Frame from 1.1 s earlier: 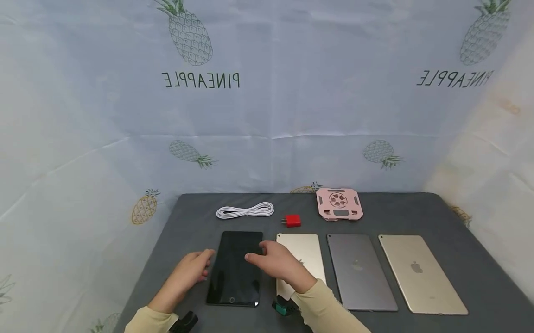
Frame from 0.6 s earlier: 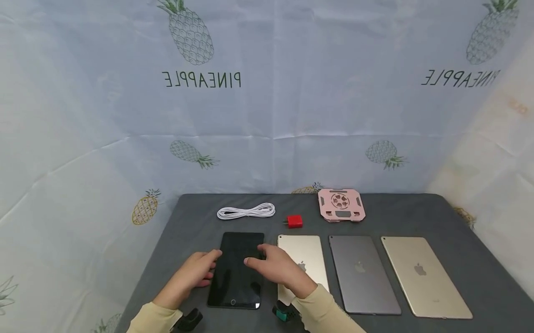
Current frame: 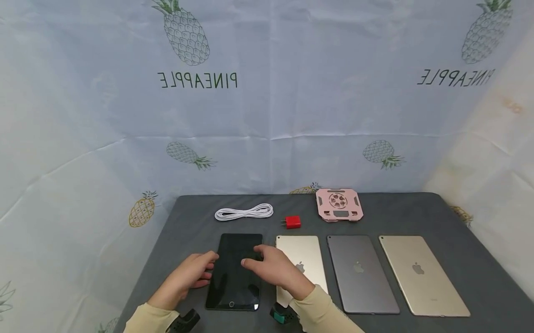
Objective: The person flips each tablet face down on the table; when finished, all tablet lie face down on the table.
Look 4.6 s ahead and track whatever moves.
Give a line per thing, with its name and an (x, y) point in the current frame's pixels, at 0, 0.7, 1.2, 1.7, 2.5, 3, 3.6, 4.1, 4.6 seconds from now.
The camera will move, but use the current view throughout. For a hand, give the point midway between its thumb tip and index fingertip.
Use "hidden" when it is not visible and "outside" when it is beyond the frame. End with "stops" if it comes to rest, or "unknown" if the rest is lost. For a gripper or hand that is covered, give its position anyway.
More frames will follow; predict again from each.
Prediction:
dark gray tablet: (236, 271) (235, 269) (238, 265) (248, 260) (252, 260) (260, 261) (262, 265) (250, 265) (243, 272)
left hand: (214, 260) (213, 257) (219, 248) (237, 242) (244, 242) (241, 248) (236, 260) (228, 260) (219, 265)
right hand: (247, 259) (248, 258) (247, 255) (249, 249) (250, 250) (259, 246) (273, 248) (263, 254) (261, 261)

